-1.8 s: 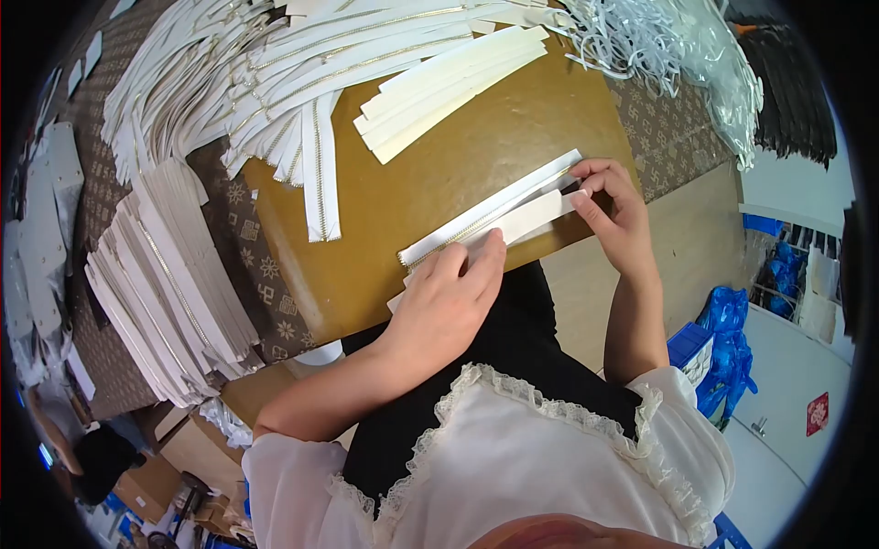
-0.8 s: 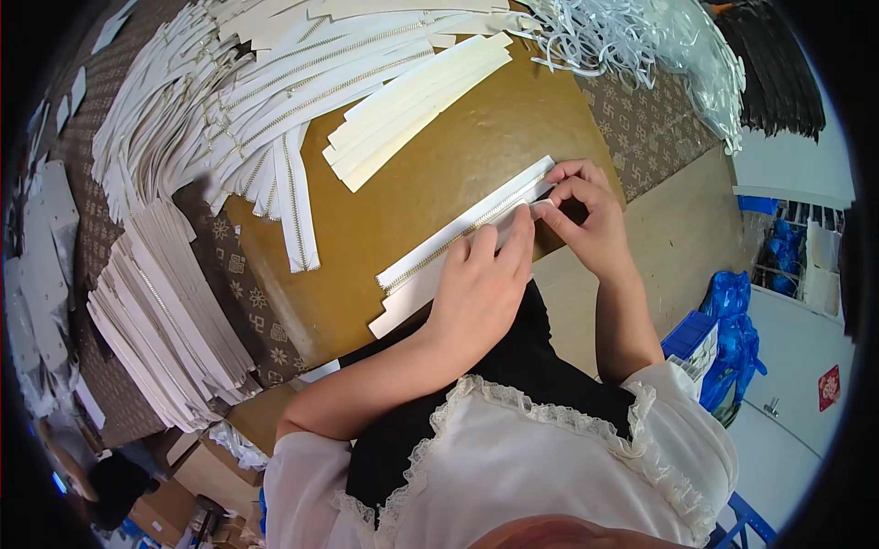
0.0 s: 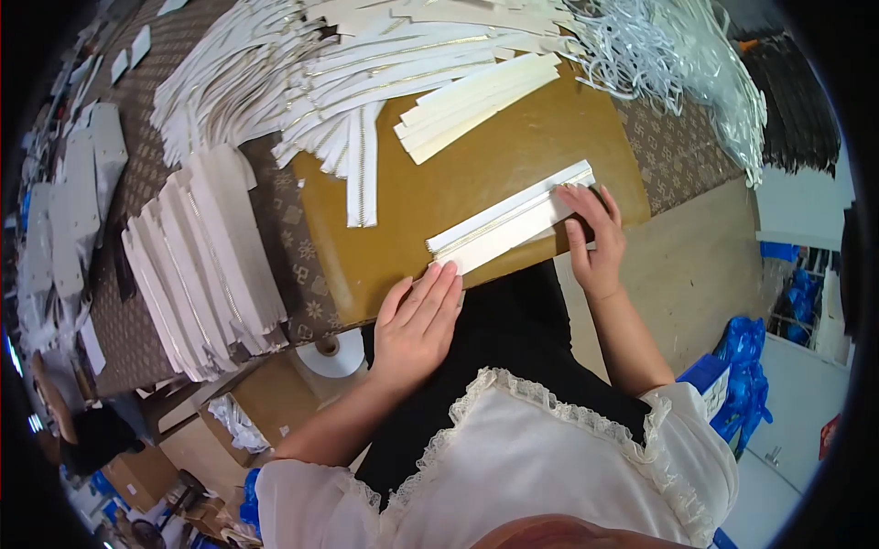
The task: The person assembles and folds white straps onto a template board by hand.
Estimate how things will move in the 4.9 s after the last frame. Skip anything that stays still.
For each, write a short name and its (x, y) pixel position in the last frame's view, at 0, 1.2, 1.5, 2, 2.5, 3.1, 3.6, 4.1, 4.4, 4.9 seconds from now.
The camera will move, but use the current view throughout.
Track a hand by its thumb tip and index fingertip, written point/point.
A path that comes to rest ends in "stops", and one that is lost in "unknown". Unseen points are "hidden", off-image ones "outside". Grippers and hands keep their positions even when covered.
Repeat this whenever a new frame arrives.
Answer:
notched cream strap: (508, 237) (462, 258) stops
notched cream strap: hidden (424, 143) (403, 153) (410, 144) (423, 112) (475, 219) (505, 197) (500, 195) stops
left hand: (456, 308)/(458, 278) (421, 155)/(418, 141) (400, 162)/(399, 151) (403, 158)/(406, 149) (391, 152)/(386, 139) (398, 226)/(399, 218) (408, 227)/(398, 218) (409, 228)/(396, 218) (412, 230)/(399, 220) (438, 275)/(437, 256)
right hand: (574, 217)/(573, 192) (439, 141)/(436, 135) (412, 157)/(408, 156) (437, 139)/(435, 136) (641, 29)/(634, 24) (495, 238)/(465, 202) (459, 209)/(469, 190) stops

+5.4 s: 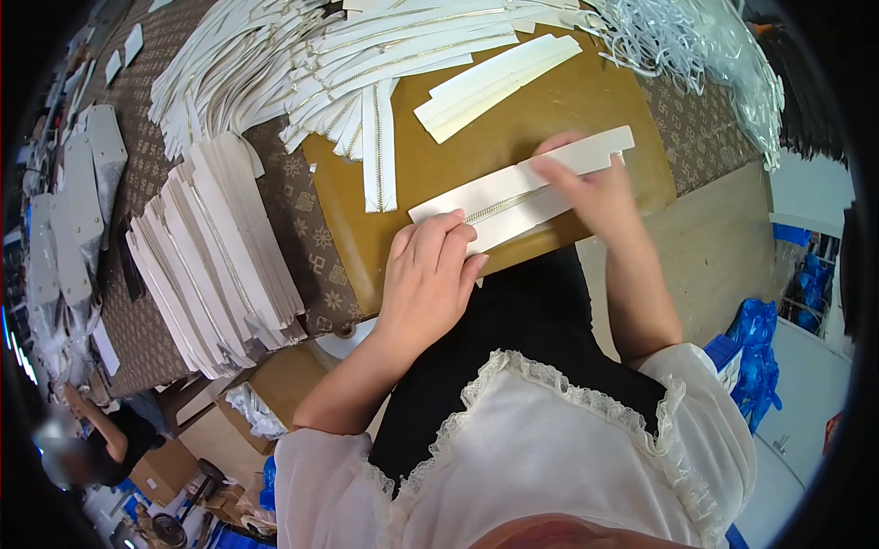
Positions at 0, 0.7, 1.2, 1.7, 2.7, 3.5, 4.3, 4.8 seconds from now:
white zipper with metal teeth: (514, 202) (514, 202) (514, 202) (514, 202) (514, 202) (514, 202) (527, 198) (504, 238)
notched cream strap: (522, 220) (522, 220) (522, 220) (522, 220) (522, 220) (522, 220) (518, 246) (455, 283)
notched cream strap: (519, 177) (541, 170) (546, 169) (566, 166) (608, 158) (548, 224) (460, 307) (460, 362)
left hand: (476, 259)/(470, 234) (479, 259)/(472, 228) (488, 262)/(491, 221) (554, 233)/(555, 195) (561, 231)/(562, 188) (462, 263)/(453, 232) (456, 277)/(446, 268) (420, 235)/(397, 221)
right hand: (534, 168)/(540, 161) (560, 149)/(573, 150) (557, 153)/(574, 150) (565, 147)/(581, 145) (592, 138)/(607, 143) (593, 137)/(604, 138) (630, 173)/(626, 174) (505, 121)/(492, 105)

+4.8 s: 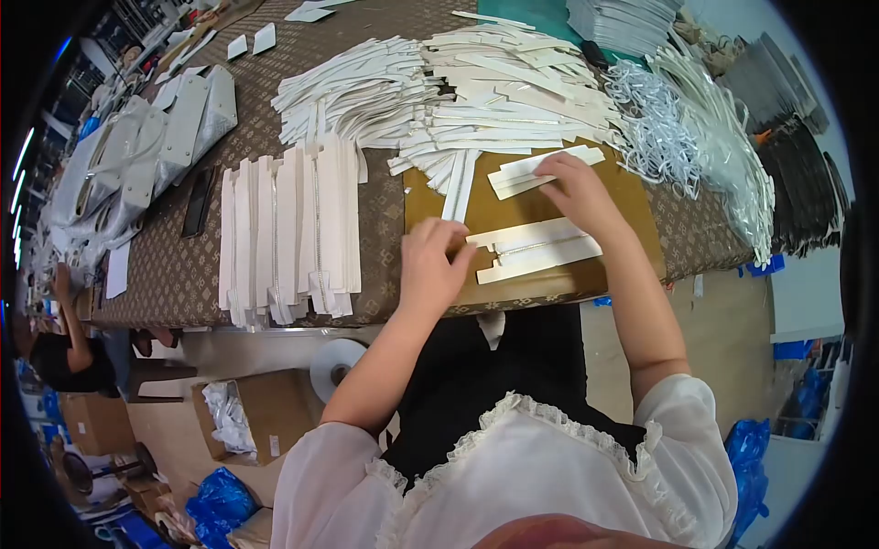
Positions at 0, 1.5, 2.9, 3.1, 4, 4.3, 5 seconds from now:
notched cream strap: (538, 169) (476, 192) (522, 175) (541, 194) (566, 265) (565, 259) (563, 258)
left hand: (476, 251)/(464, 236) (482, 195)/(484, 188) (489, 199)/(483, 189) (494, 210)/(490, 196) (483, 283)/(473, 257) (484, 285)/(477, 257) (478, 287)/(495, 269)
right hand: (547, 189)/(541, 176) (493, 194)/(494, 189) (536, 261)/(538, 263) (553, 243)/(556, 235) (524, 272)/(535, 259) (520, 265)/(530, 252) (519, 266)/(529, 254)

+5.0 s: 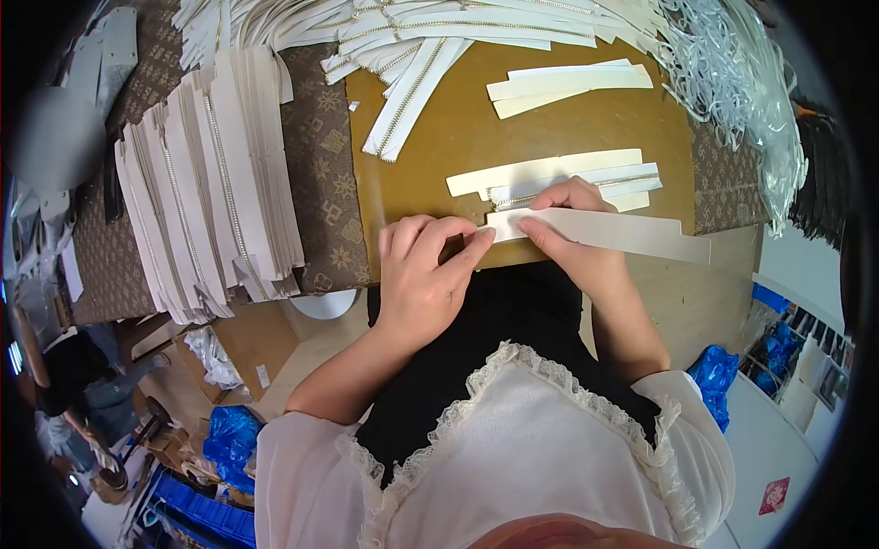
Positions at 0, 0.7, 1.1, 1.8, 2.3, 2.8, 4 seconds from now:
notched cream strap: (591, 228) (591, 226) (598, 213) (583, 204) (582, 205) (595, 218) (578, 210)
left hand: (465, 255)/(491, 235) (475, 285)/(486, 242) (503, 286)/(492, 248) (527, 264)/(518, 230) (538, 254)/(525, 237) (516, 283)/(516, 253) (506, 275)/(508, 240)
right hand: (525, 222)/(541, 208) (529, 220)/(543, 208) (535, 205)/(548, 195) (529, 190)/(540, 180) (531, 195)/(542, 182) (535, 209)/(543, 204) (597, 211)/(606, 210)

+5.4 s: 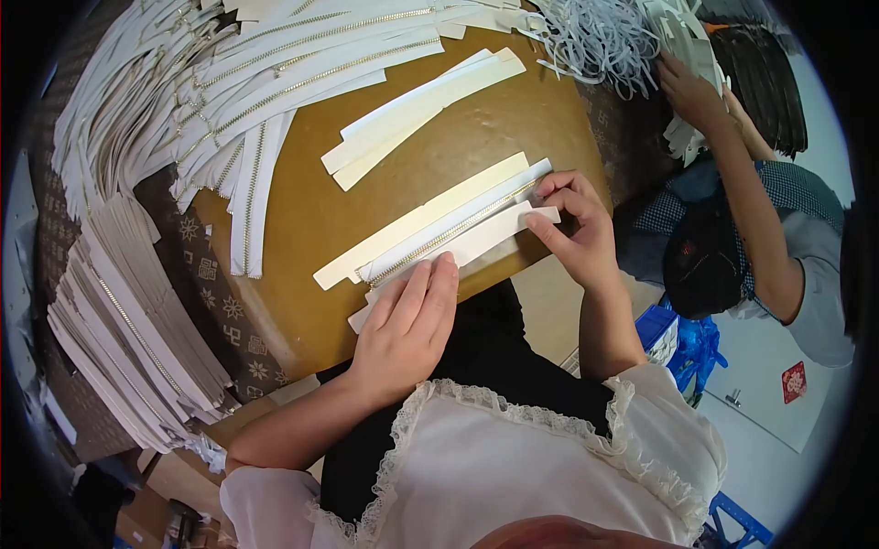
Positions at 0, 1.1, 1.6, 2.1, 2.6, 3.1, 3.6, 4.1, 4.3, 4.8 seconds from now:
notched cream strap: (467, 247) (444, 261) (427, 267) (423, 269) (472, 237) stops
left hand: (438, 314)/(448, 272) (493, 283)/(502, 239) (506, 280)/(519, 230) (518, 277)/(532, 227) (520, 283)/(542, 240) (516, 270)/(548, 240) (527, 271)/(562, 229) (573, 243)/(619, 201) (576, 242)/(618, 197) (590, 218)/(601, 191)
right hand: (528, 222)/(542, 219) (543, 216)/(554, 215) (544, 215)/(556, 213) (548, 228)/(562, 201) (656, 99)/(663, 66) (749, 365)/(765, 354) (550, 264)/(548, 260) (518, 200)/(514, 200) (536, 180)/(528, 178) (658, 124)/(648, 110)

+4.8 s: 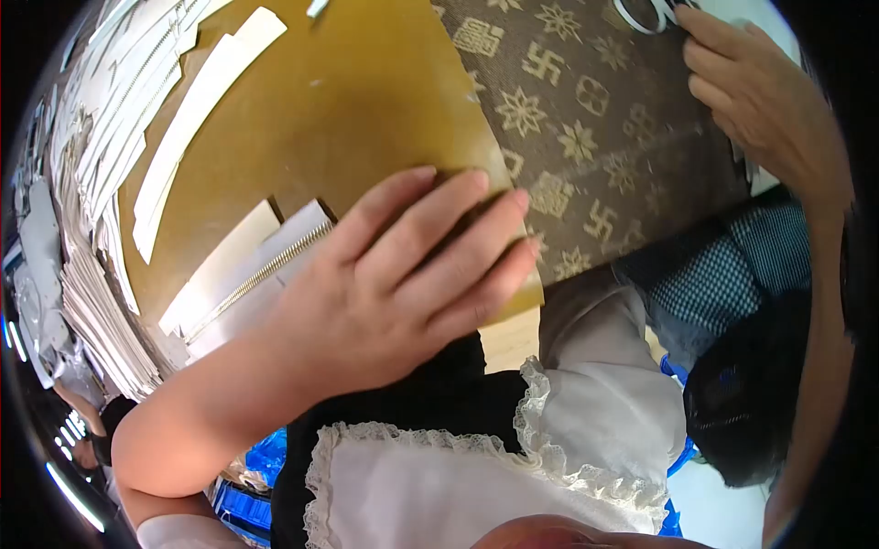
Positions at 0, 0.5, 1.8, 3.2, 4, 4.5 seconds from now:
left hand: (473, 299)/(513, 243) (483, 295)/(530, 252) (456, 346)/(540, 301) (471, 330)/(559, 304) (447, 351)/(511, 271) (457, 319)/(503, 254)
right hand: (721, 88)/(703, 58) (738, 61)/(712, 32) (574, 106)/(583, 79) (473, 227)/(469, 211) (755, 46)/outside (744, 21)/outside

